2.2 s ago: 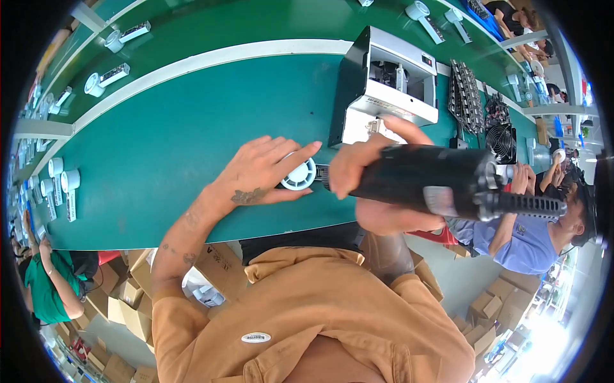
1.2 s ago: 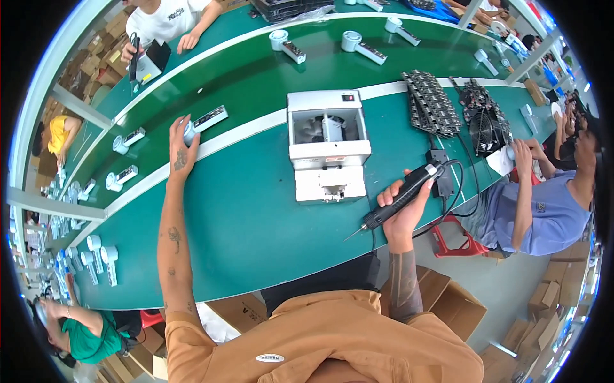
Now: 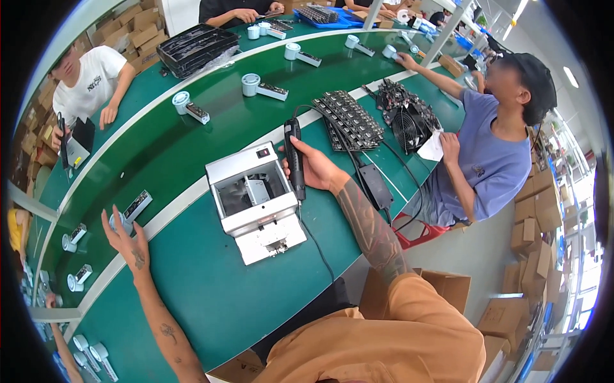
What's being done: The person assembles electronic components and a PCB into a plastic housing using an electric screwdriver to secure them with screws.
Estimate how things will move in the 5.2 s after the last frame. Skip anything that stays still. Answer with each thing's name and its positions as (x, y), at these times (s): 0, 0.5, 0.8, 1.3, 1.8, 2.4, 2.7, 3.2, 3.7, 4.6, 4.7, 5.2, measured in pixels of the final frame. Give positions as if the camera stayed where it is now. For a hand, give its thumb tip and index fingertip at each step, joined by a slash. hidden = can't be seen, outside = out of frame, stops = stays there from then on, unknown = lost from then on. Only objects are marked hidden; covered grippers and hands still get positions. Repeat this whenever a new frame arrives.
left hand: (130, 224)/(113, 206) (158, 222)/(158, 211) (158, 223)/(158, 212) (149, 219)/(141, 204) (148, 220)/(132, 205) (149, 221)/(135, 206) (149, 221)/(136, 208) (152, 222)/(141, 213) (152, 221)/(142, 212) (152, 221)/(140, 212) (152, 221)/(140, 213) (154, 221)/(145, 211)

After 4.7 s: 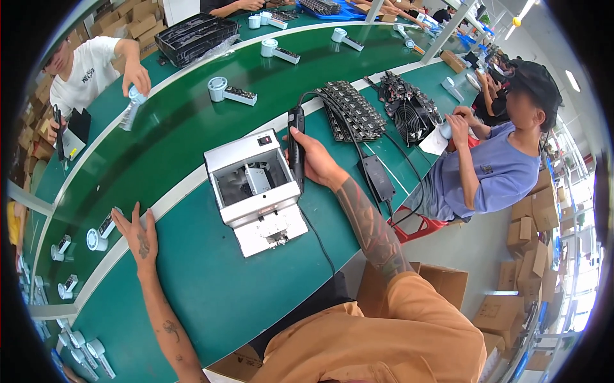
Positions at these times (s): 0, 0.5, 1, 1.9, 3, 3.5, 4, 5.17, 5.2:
black electric screwdriver: (296, 149) (297, 149) (297, 148) (297, 149) (295, 150) (292, 149) (291, 158) (280, 195) (277, 200)
light blue handheld fan housing: (230, 92) (230, 92) (230, 92) (230, 92) (230, 92) (224, 96) (182, 127) (253, 284) (253, 283)
left hand: (147, 213)/(135, 204) (149, 213)/(140, 203) (148, 213)/(139, 203) (148, 212)/(139, 203) (185, 162)/(181, 140) (211, 115)/(216, 100) (184, 130)/(177, 116) (277, 278)/(274, 260) (277, 278)/(274, 260)
right hand: (295, 127)/(283, 140) (294, 127)/(287, 140) (294, 127)/(288, 140) (295, 127)/(287, 140) (294, 128)/(282, 139) (290, 127)/(282, 136) (294, 130)/(276, 141) (304, 216)/(259, 155) (308, 215)/(262, 157)

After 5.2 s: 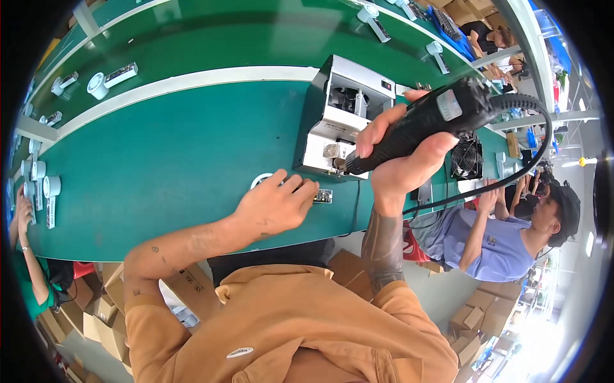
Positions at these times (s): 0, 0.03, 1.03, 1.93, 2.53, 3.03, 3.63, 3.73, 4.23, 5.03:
black electric screwdriver: (422, 124) (413, 127) (403, 159) (416, 137) (427, 165) (439, 169) (405, 136) (426, 152) (460, 195) (412, 177)
right hand: (458, 148)/(407, 87) (457, 150)/(406, 91) (433, 189)/(387, 125) (464, 163)/(412, 98) (470, 211)/(438, 118) (486, 220)/(468, 126) (454, 146)/(398, 102) (484, 181)/(435, 110) (513, 255)/(487, 176) (456, 227)/(415, 137)

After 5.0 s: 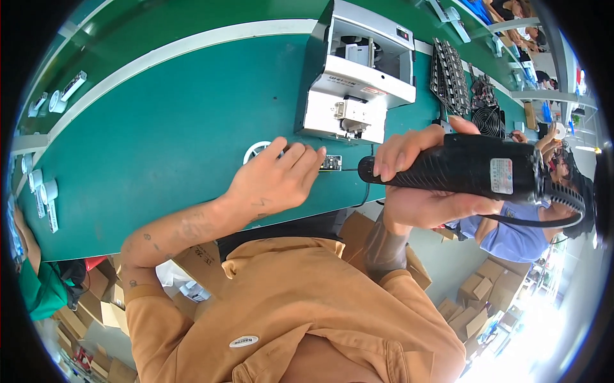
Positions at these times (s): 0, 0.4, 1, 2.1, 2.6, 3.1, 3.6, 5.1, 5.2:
black electric screwdriver: (451, 168) (447, 177) (440, 196) (410, 91) (406, 98) (412, 107) (411, 88) (443, 129) (480, 162)
light blue handheld fan housing: (293, 160) (292, 162) (293, 161) (294, 155) (298, 156) (301, 155) (304, 154) (310, 154) (313, 155)
left hand: (297, 172)/(315, 150) (303, 172)/(317, 152) (304, 171)/(316, 151) (267, 176)/(270, 128) (271, 177)/(275, 128) (273, 177)/(274, 141) (280, 174)/(280, 139) (283, 173)/(282, 143) (285, 173)/(284, 143)
right hand: (493, 239)/(458, 113) (485, 231)/(459, 127) (457, 264)/(439, 156) (473, 151)/(345, 48) (472, 151)/(357, 50) (448, 169)/(338, 69) (454, 161)/(333, 65) (468, 169)/(364, 89) (523, 223)/(497, 109)

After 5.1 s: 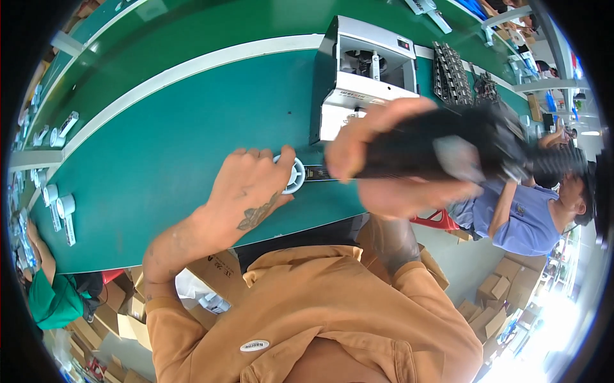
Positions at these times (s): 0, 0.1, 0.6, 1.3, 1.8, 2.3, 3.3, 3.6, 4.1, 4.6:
black electric screwdriver: (432, 146) (479, 177) (463, 128) (410, 162) (402, 207) (452, 114) (397, 88) (396, 86) stops
light blue handheld fan housing: (308, 173) (311, 174) (308, 173) (306, 172) (308, 166) (314, 160) (243, 21) (251, 18) stops
left hand: (282, 195)/(277, 165) (284, 195)/(279, 165) (280, 194)/(280, 161) (281, 188)/(279, 162) (286, 185)/(284, 158) (298, 179)/(287, 152) (200, 47)/(185, 24) (199, 33)/(178, 26) outside outside
right hand: (461, 191)/(345, 107) (531, 242)/(495, 114) (522, 190)/(436, 72) (460, 210)/(384, 102) (362, 240)/(337, 159) (487, 95)/(461, 77) (420, 67)/(392, 69) (420, 66)/(390, 68) (421, 68)/(388, 70) (416, 67)/(384, 70)

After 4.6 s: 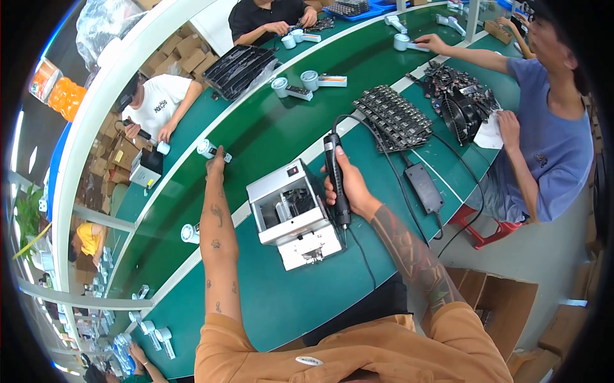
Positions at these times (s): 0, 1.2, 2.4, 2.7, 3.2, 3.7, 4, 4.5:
black electric screwdriver: (337, 180) (343, 168) (288, 241) (293, 258) (327, 264) (324, 264) (328, 272) (292, 238)
light blue handheld fan housing: (213, 151) (262, 295) (260, 305) (266, 304) (293, 291) (292, 290) (293, 293) (297, 288)
left hand: (219, 146)/(219, 159) (291, 323)/(281, 330) (286, 307)/(278, 293) (287, 307)/(284, 295) (313, 291)/(306, 279) (313, 291)/(307, 279) (314, 294)/(308, 281) (317, 285)/(310, 274)
right hand: (342, 148)/(324, 172) (346, 142)/(330, 164) (294, 279)/(268, 200) (293, 301)/(279, 225) (374, 292)/(304, 229) (362, 301)/(307, 242) (363, 312)/(314, 256) (291, 272)/(280, 194)

